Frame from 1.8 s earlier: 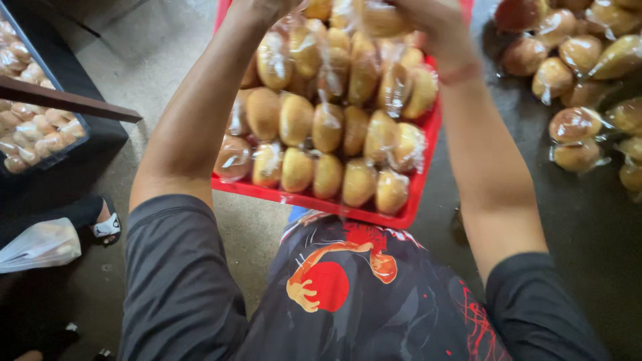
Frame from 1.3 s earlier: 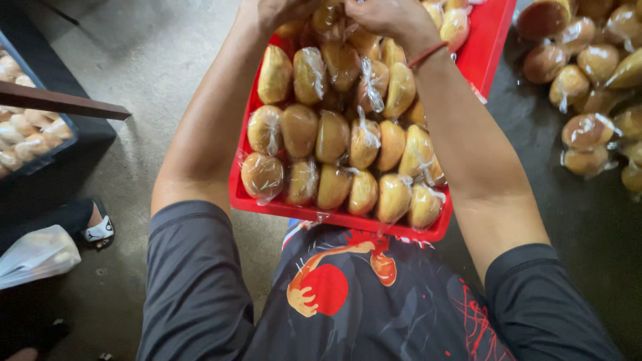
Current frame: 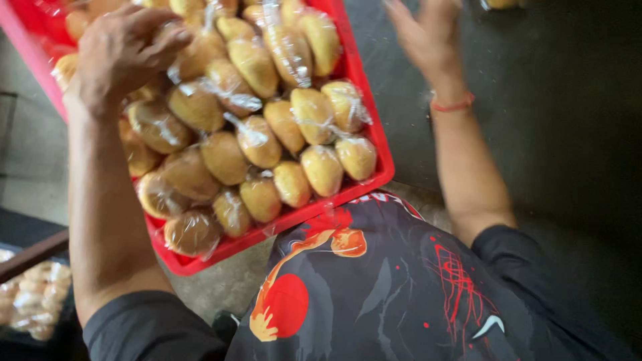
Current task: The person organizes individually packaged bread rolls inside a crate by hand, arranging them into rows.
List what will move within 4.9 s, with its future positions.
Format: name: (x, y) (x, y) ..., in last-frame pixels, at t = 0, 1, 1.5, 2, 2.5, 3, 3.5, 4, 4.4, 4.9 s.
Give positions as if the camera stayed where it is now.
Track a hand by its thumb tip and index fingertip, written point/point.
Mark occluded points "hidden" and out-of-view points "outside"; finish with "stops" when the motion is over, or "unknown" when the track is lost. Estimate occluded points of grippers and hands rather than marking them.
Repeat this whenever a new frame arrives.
wrapped bread roll: hidden outside outside (212, 25) hidden hidden hidden hidden hidden hidden
left hand: (185, 37)/(174, 24) (187, 37)/(171, 24) (193, 30)/(179, 25) outside (244, 7)/outside (270, 26)/outside (270, 30)/outside (258, 32)/outside (258, 30)/outside (265, 18)/outside
right hand: (410, 32)/outside outside outside (234, 3)/outside outside outside outside outside (273, 14)/outside outside

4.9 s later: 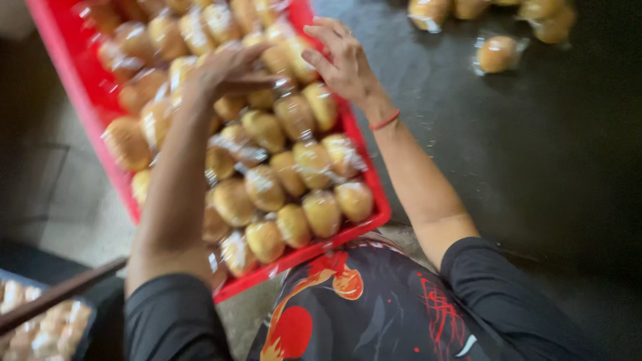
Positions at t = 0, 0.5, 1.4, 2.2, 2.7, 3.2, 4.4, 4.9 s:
wrapped bread roll: (498, 54) (498, 54) (486, 84) (467, 108) hidden hidden hidden hidden
wrapped bread roll: (554, 26) (560, 22) outside outside (473, 14) (479, 8) hidden hidden
left hand: (277, 84)/(266, 49) (410, 39)/outside (484, 101)/(486, 57) (480, 114)/(463, 92) unknown
right hand: (306, 54)/(310, 30) (533, 36)/(573, 12) (440, 30)/outside outside (450, 36)/(478, 2) (462, 17)/(491, 6) unknown

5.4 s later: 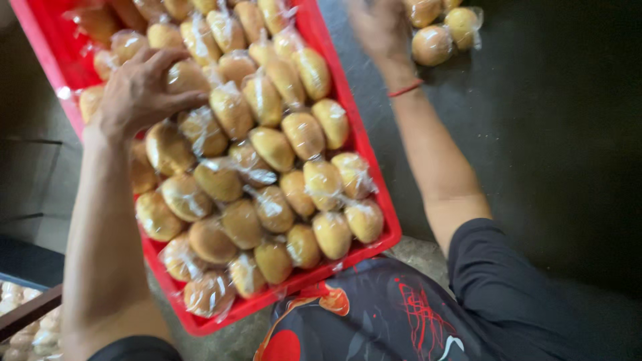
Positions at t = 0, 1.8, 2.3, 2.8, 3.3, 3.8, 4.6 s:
wrapped bread roll: (432, 45) hidden (248, 49) (243, 41) (241, 46) hidden hidden
wrapped bread roll: (423, 10) (423, 10) (423, 10) outside outside (255, 20) (263, 24)
left hand: (204, 98)/(183, 55) (207, 89)/(184, 46) (243, 81)/(231, 34) (261, 66)/(238, 20) (262, 69)/(240, 24) (282, 65)/outside (281, 48)/(268, 19)

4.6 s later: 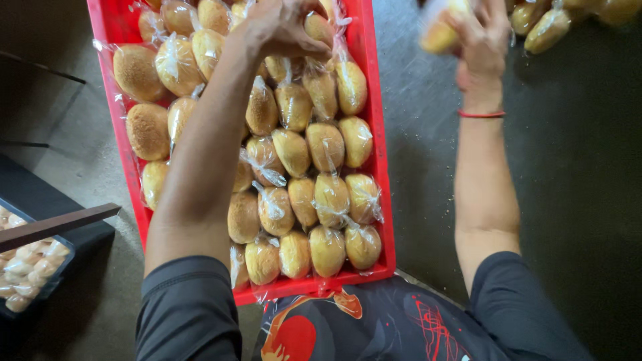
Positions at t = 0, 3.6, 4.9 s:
left hand: (326, 54)/(321, 21) outside outside
right hand: (445, 29)/(455, 9) outside outside

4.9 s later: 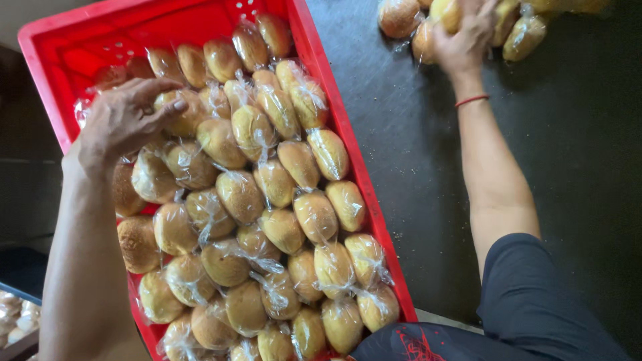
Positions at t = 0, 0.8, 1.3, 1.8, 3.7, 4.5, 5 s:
wrapped bread roll: (429, 42) (330, 57) (251, 69) (245, 73) (248, 71) (251, 65) (236, 73)
wrapped bread roll: (398, 15) (398, 15) (398, 15) hidden (368, 3) (296, 15) (273, 48)
left hand: (183, 108)/(180, 88) (187, 96)/(176, 81) (242, 110)/(229, 69) (257, 85)/(243, 53) (262, 84)/(246, 47) (258, 86)/(246, 48) (270, 84)/(256, 32)

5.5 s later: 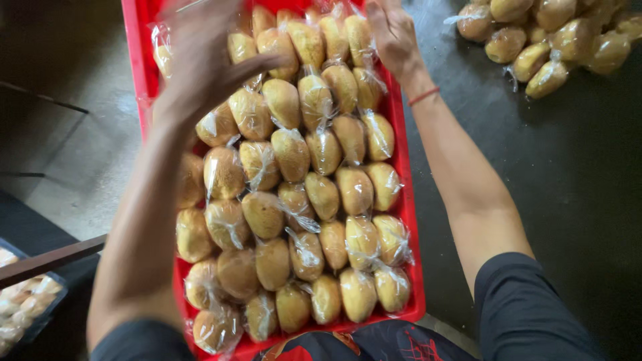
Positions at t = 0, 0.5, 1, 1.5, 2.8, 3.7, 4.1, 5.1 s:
red plastic crate: (281, 155) (282, 160) (343, 149) (350, 134) stops
wrapped bread roll: hidden hidden hidden hidden outside outside outside (244, 30)
left hand: (245, 83)/(204, 14) (170, 230)/(153, 195) (274, 247)/(229, 202) (241, 139)/(256, 120) outside/(234, 11) outside outside (264, 44)/(262, 62)
right hand: (372, 4)/(368, 2) (397, 127)/(395, 107) (447, 83)/(451, 66) (331, 19)/(342, 2) outside outside outside outside/(234, 17)

